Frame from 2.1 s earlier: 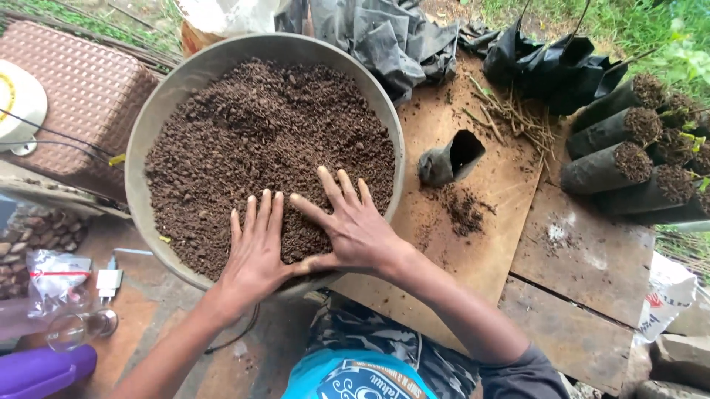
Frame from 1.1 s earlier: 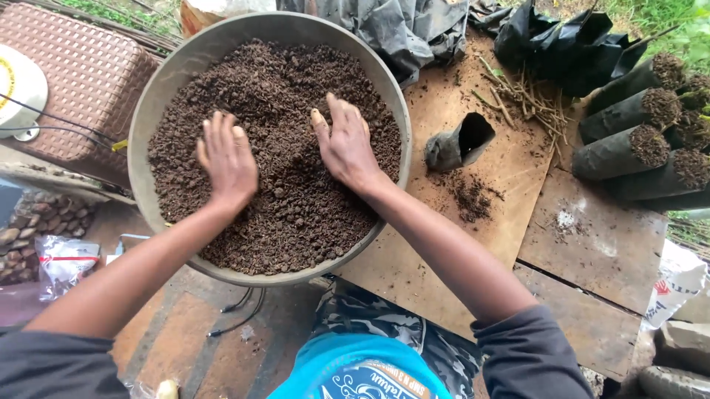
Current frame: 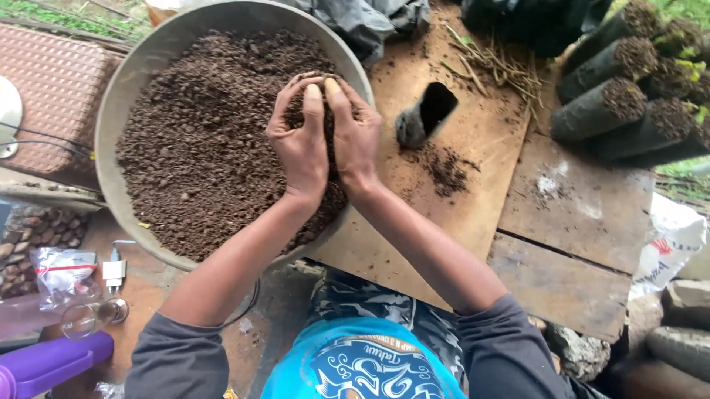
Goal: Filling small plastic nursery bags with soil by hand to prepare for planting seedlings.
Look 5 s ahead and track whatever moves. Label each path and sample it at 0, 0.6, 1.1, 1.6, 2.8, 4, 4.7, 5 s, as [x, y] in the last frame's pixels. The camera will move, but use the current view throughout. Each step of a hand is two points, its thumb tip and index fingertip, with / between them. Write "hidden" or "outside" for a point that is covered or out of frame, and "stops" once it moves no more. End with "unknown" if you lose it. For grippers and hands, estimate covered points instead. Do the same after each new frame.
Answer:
open black plastic nursery bag: [425, 115] [425, 115] [425, 115] [425, 115] [444, 109] [435, 100] [435, 105] [437, 111]
double handful of brown soil: [319, 111] [432, 181] [433, 167] [432, 174] [428, 185] stops
left hand: [317, 90]/[319, 81] [434, 177]/[438, 165] [434, 175]/[433, 157] [446, 187]/[419, 135] [445, 132]/[423, 86] [435, 136]/[418, 81] [439, 137]/[415, 82] [439, 137]/[409, 73]
right hand: [339, 104]/[335, 92] [441, 169]/[442, 157] [457, 159]/[454, 146] [471, 146]/[453, 125] [458, 134]/[457, 113] [437, 138]/[463, 97] [429, 177]/[428, 160] [437, 180]/[434, 158]

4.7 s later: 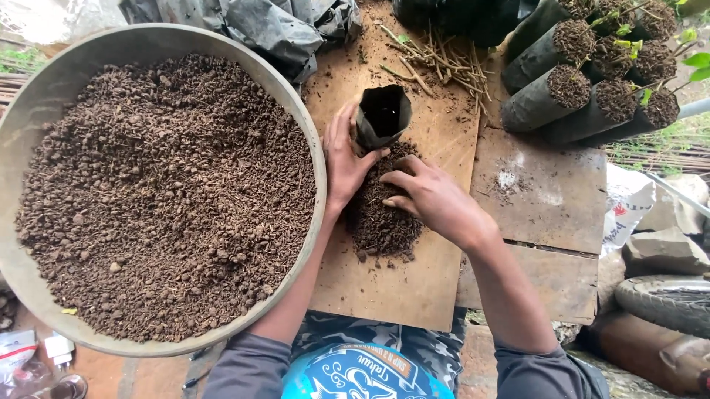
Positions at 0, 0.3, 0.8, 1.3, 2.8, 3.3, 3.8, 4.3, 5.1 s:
left hand: [391, 150]/[355, 96] [391, 150]/[346, 89] [384, 148]/[341, 84] [383, 152]/[343, 86] [387, 146]/[350, 90] [389, 144]/[349, 93] [386, 146]/[347, 91] [389, 146]/[353, 89] [391, 148]/[354, 91]
right hand: [386, 201]/[382, 181] [395, 203]/[389, 178] [400, 208]/[388, 185] [401, 171]/[391, 160] [392, 201]/[381, 191] [384, 111]/[373, 96] [388, 210]/[384, 195] [382, 234]/[370, 226] [382, 241]/[374, 229]

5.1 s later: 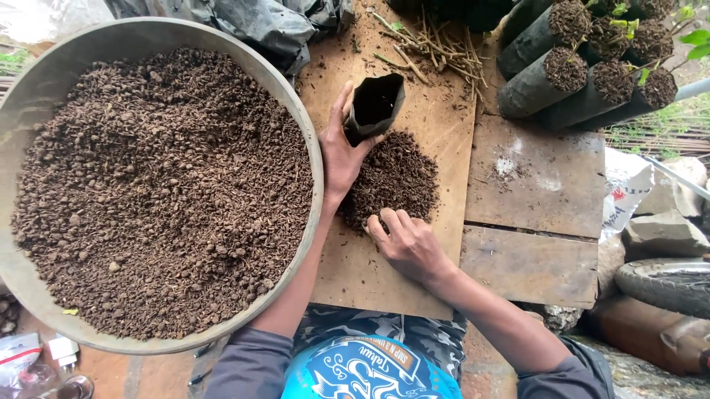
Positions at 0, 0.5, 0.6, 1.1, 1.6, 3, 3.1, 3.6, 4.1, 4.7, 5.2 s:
left hand: [388, 135]/[348, 77] [395, 134]/[348, 81] [396, 136]/[348, 82] [394, 135]/[351, 88] [397, 139]/[348, 88] [380, 143]/[368, 91] [383, 141]/[366, 89] [384, 144]/[364, 88] [387, 133]/[356, 91] [311, 128]/[350, 86] [311, 127]/[352, 89]
right hand: [381, 229]/[373, 218] [380, 198]/[384, 197] [384, 164]/[389, 158] [379, 89]/[391, 99] [386, 107]/[372, 91] [380, 148]/[392, 129] [383, 157]/[393, 120] [381, 159]/[393, 132] [391, 128]/[399, 99] [387, 196]/[386, 177] [396, 210]/[386, 174]

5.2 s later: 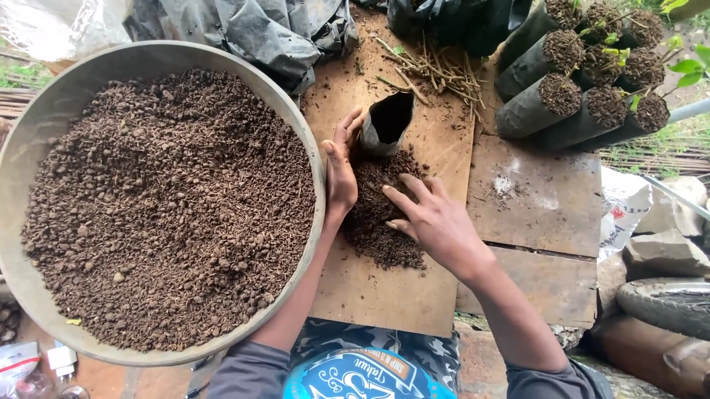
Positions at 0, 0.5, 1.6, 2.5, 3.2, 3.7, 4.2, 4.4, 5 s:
left hand: [316, 144]/[356, 108] [325, 138]/[359, 108] [329, 138]/[364, 110] [305, 145]/[352, 102] [311, 145]/[362, 107] [311, 143]/[360, 108] [311, 142]/[360, 107] [308, 145]/[355, 102] [330, 179]/[370, 109]
right hand: [396, 225]/[387, 190] [396, 223]/[380, 200] [400, 107]/[385, 91] [365, 208]/[362, 193] [393, 130]/[388, 116] [395, 135]/[373, 129] [389, 137]/[397, 139] [407, 131]/[395, 134] [367, 205]/[365, 192]

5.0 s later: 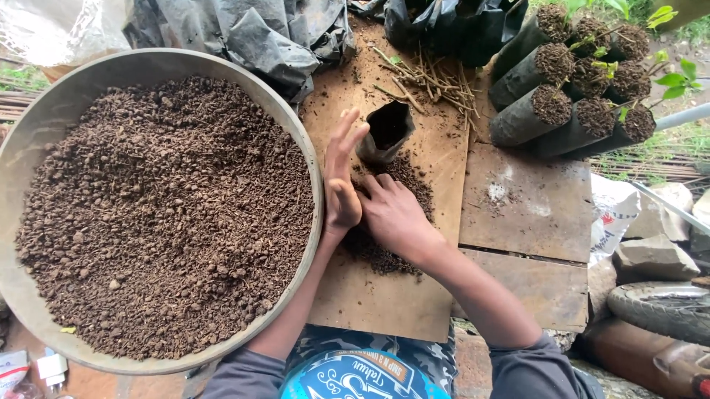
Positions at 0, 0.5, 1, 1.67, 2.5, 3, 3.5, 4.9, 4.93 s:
open black plastic nursery bag: [384, 133] [384, 133] [384, 133] [384, 133] [383, 133] [368, 134] stops
left hand: [332, 189]/[370, 120] [312, 162]/[350, 114] [322, 155]/[361, 120] [326, 153]/[362, 120] [325, 150]/[358, 117] [322, 154]/[331, 109] [308, 156]/[327, 110] [318, 153]/[344, 115] [320, 152]/[345, 114]
right hand: [366, 212]/[364, 200] [363, 213]/[356, 201] [390, 126]/[381, 109] [403, 137]/[393, 128] [420, 144]/[405, 118] [387, 180]/[379, 165] [387, 205]/[370, 191] [383, 131]/[376, 128] [379, 134]/[373, 135]

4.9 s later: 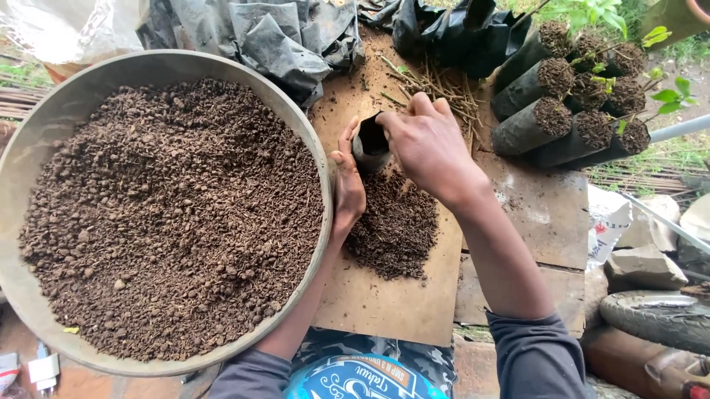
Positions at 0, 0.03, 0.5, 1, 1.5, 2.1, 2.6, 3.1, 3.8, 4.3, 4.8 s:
open black plastic nursery bag: [372, 143] [372, 141] [382, 141] [382, 141] [382, 141] [382, 141] [382, 139] [378, 142] [377, 142] [382, 137] [387, 139]
left hand: [328, 155]/[352, 119] [330, 155]/[354, 118] [332, 156]/[343, 108] [426, 316]/[475, 237] [360, 201]/[368, 148] [398, 188]/[352, 141] [396, 162]/[344, 110] [392, 174]/[359, 117] [397, 167]/[364, 121] [387, 161]/[360, 121] [385, 153]/[357, 119]
right hand: [393, 135]/[386, 133] [389, 139]/[383, 139] [412, 171]/[408, 164] [363, 223]/[356, 211] [405, 224]/[396, 192] [405, 242]/[392, 216] [401, 236]/[389, 220] [396, 137]/[388, 122] [400, 140]/[373, 118] [395, 147]/[376, 124] [397, 202]/[392, 179]

